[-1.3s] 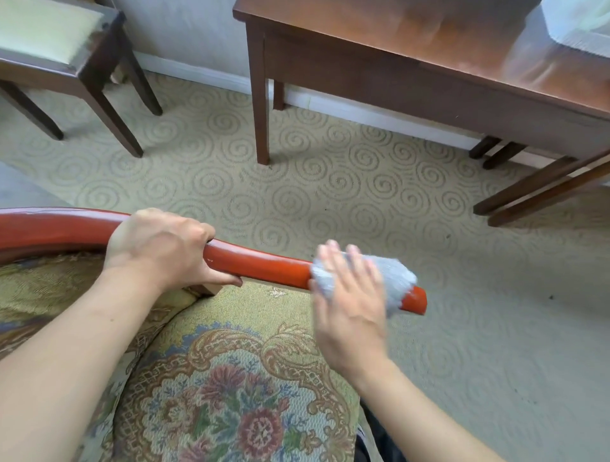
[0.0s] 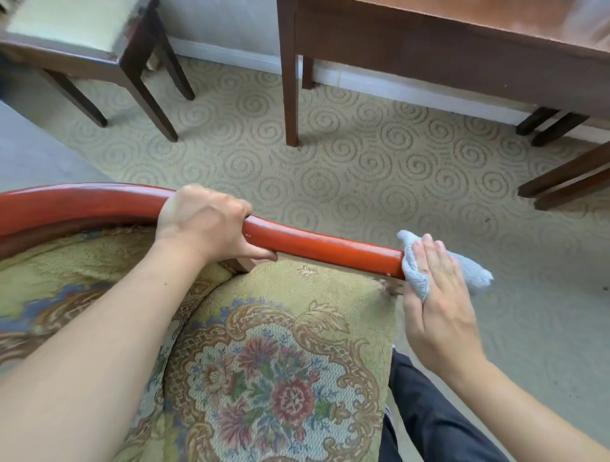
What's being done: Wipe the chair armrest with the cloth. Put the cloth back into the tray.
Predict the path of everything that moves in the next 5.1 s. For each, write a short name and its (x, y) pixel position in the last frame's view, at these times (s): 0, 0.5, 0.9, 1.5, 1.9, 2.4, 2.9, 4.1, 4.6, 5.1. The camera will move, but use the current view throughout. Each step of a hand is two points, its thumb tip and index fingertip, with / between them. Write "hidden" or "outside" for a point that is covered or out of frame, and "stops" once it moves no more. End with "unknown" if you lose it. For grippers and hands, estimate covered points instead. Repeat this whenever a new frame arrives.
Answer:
light gray cleaning cloth: (442, 269) (340, 250) (451, 273) (327, 242) (419, 261) outside hidden outside outside outside
left hand: (285, 261)/(239, 225) (284, 251)/(240, 224) (283, 258)/(238, 224) (277, 249)/(231, 233) (291, 255)/(261, 211) outside unknown
right hand: (412, 282)/(420, 246) (296, 256)/(303, 215) (409, 262)/(420, 235) (287, 257)/(287, 210) (422, 296)/(410, 249) outside unknown

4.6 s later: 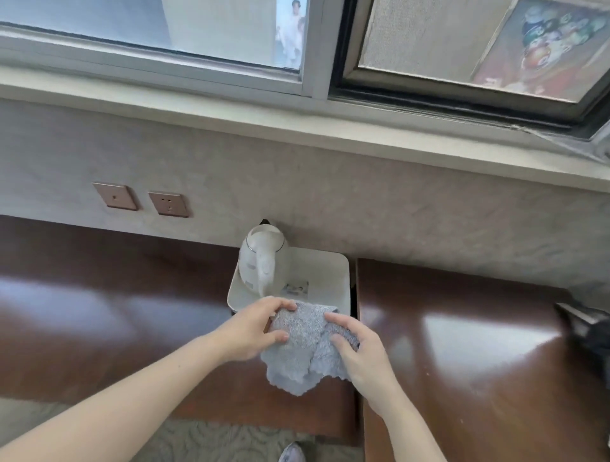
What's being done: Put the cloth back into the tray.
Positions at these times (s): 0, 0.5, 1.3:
light gray cleaning cloth: (307, 345) (314, 290) (318, 279)
left hand: (289, 337)/(296, 306) (315, 295)/(305, 265) (311, 312)/(310, 263)
right hand: (333, 336)/(322, 316) (336, 297)/(326, 278) (310, 308)/(328, 265)

